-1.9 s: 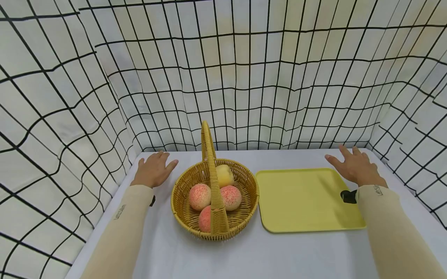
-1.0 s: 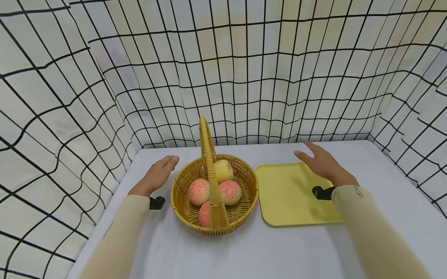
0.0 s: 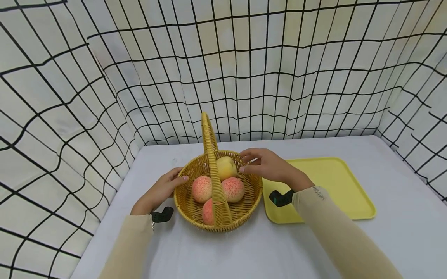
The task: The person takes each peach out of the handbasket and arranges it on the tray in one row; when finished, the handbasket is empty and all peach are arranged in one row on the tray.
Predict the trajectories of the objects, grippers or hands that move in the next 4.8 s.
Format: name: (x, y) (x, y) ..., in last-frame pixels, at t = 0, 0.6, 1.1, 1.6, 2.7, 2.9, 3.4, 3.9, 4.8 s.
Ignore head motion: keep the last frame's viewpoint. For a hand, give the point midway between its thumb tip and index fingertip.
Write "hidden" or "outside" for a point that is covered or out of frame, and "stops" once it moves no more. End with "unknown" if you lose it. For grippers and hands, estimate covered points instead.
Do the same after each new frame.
pink speckled peach: (233, 189) (233, 189) (232, 190) (232, 189) (231, 189) (231, 189) (231, 186) (234, 181) (242, 174)
left hand: (180, 172) (177, 176) stops
right hand: (230, 163) (220, 179) (221, 185) (220, 188) (217, 190) (217, 189) (219, 185) (223, 179) (230, 170)

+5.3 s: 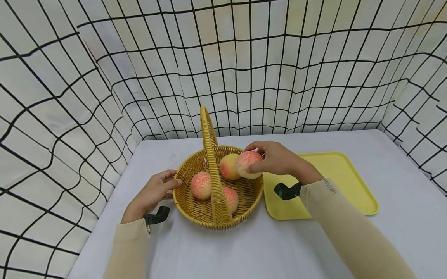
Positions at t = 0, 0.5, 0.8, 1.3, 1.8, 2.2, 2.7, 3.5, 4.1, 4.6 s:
pink speckled peach: (249, 164) (258, 159) (263, 157) (269, 158) (273, 158) (274, 163) (274, 168) (274, 173) stops
right hand: (238, 161) (247, 155) (252, 154) (257, 154) (261, 155) (263, 158) (263, 164) (262, 168) stops

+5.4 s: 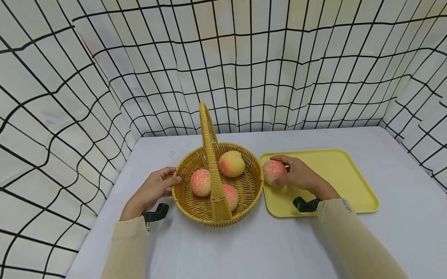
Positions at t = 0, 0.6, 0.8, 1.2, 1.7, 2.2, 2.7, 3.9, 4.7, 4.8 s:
right hand: (262, 170) (262, 170) (262, 171) (263, 170) (262, 170) (262, 170) (264, 167) (216, 180) (212, 201) (212, 202)

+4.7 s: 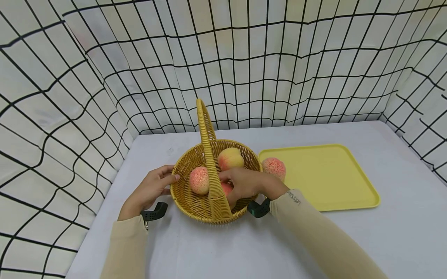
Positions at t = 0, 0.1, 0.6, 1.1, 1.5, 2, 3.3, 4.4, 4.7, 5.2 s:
pink speckled peach: (224, 195) (224, 195) (224, 194) (224, 194) (225, 191) (229, 183) (263, 161) (293, 156) (294, 156) (296, 159)
right hand: (211, 200) (211, 200) (209, 198) (209, 199) (206, 196) (214, 181) (250, 155) (281, 150) (283, 150) (285, 153)

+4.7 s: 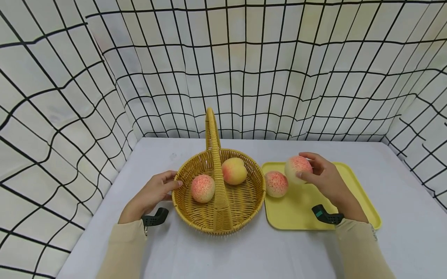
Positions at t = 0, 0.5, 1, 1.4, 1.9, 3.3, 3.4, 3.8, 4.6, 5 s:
pink speckled peach: (298, 170) (299, 172) (300, 177) (299, 179) stops
right hand: (288, 163) (289, 166) (290, 170) (289, 172) (289, 174) (290, 178) (289, 178) (290, 177) (294, 166) (265, 150)

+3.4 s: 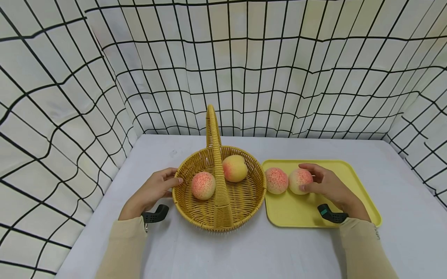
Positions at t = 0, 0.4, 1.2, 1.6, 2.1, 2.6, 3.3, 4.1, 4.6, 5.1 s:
yellow peach with red blush: (235, 168) (235, 168) (235, 168) (235, 168) (235, 168) (232, 169) (228, 172) (231, 173) (241, 167) (257, 164)
right hand: (290, 175) (290, 175) (295, 163) (266, 147) (225, 156) (218, 166) (215, 172) (218, 173) (229, 164) (245, 160)

